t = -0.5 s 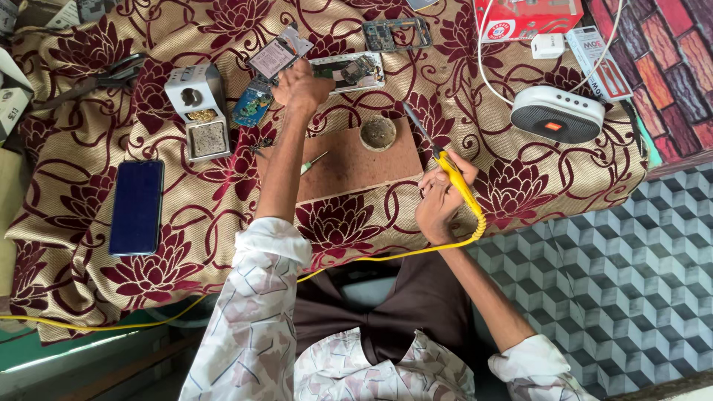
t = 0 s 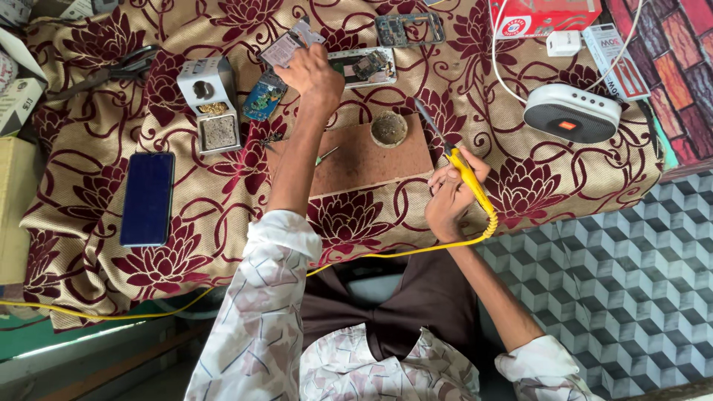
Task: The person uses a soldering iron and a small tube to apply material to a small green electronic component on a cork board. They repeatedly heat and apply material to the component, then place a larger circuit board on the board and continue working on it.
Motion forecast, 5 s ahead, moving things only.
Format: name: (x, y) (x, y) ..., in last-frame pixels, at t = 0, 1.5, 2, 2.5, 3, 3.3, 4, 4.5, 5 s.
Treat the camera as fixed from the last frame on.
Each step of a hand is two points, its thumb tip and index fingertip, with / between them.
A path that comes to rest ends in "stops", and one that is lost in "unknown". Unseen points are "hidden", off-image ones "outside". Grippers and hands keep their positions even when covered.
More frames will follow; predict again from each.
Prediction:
opened white phone with green circuit board: (356, 68) (322, 29) (326, 183) (320, 175) (327, 172) (323, 176) (324, 169) stops
small green and white screwdriver: (322, 158) (322, 158) (322, 158) (322, 158) (322, 158) (322, 158) (322, 158) (277, 142) (252, 191)
left hand: (324, 79)/(314, 57) (315, 47)/(310, 38) (319, 180)/(312, 178) (305, 171)/(277, 156) (305, 190)/(309, 186) (326, 214)/(290, 172) (266, 143)/(269, 146) (265, 152)/(268, 147) (251, 193)/(254, 188)

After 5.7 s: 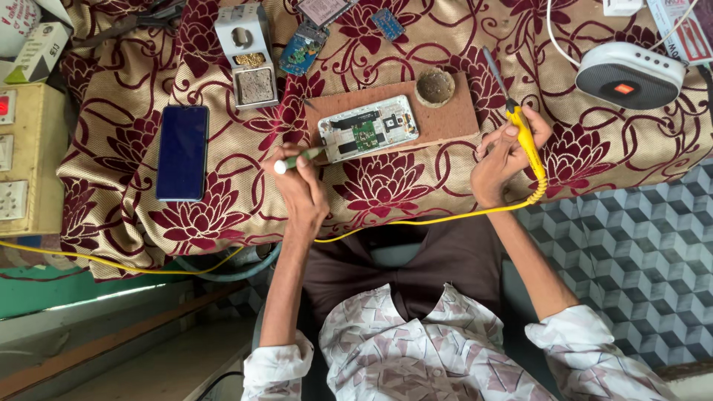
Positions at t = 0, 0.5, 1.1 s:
small green and white screwdriver: (303, 158) (301, 143) (315, 131)
left hand: (300, 156)/(303, 155) (298, 146)/(301, 144) (313, 134)/(320, 124)
right hand: (516, 123)/(523, 110) (511, 122)/(520, 106) (506, 108)/(500, 100)

